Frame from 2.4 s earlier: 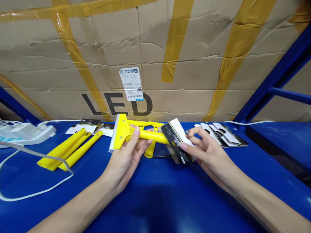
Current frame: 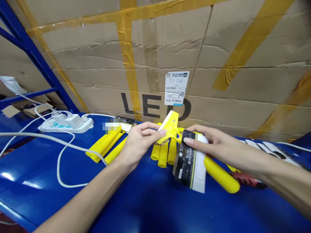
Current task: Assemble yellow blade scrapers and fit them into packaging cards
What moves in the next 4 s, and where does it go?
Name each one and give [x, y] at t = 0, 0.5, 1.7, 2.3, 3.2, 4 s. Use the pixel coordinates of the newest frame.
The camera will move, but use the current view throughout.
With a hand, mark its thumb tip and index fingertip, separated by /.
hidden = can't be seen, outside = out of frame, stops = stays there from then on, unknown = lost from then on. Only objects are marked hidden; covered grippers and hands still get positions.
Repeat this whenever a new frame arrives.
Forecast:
yellow blade scraper: [202, 157] [194, 158] [122, 142] [123, 149] [125, 149] [124, 147]
black and white packaging card: [191, 162] [177, 136] [140, 121] [135, 129] [135, 128] [130, 129]
yellow scraper with packaging card: [104, 142] [104, 142] [106, 142] [108, 126] [114, 137] [115, 138]
left hand: [169, 130]/[163, 129] [169, 130]/[169, 130] [119, 131]/[116, 129] [111, 125]/[110, 122] [129, 137]/[117, 129] [118, 138]/[114, 135]
right hand: [184, 139]/[178, 137] [177, 136]/[175, 126] [141, 117]/[141, 111] [135, 122]/[136, 121] [139, 131]/[135, 125] [134, 135]/[129, 135]

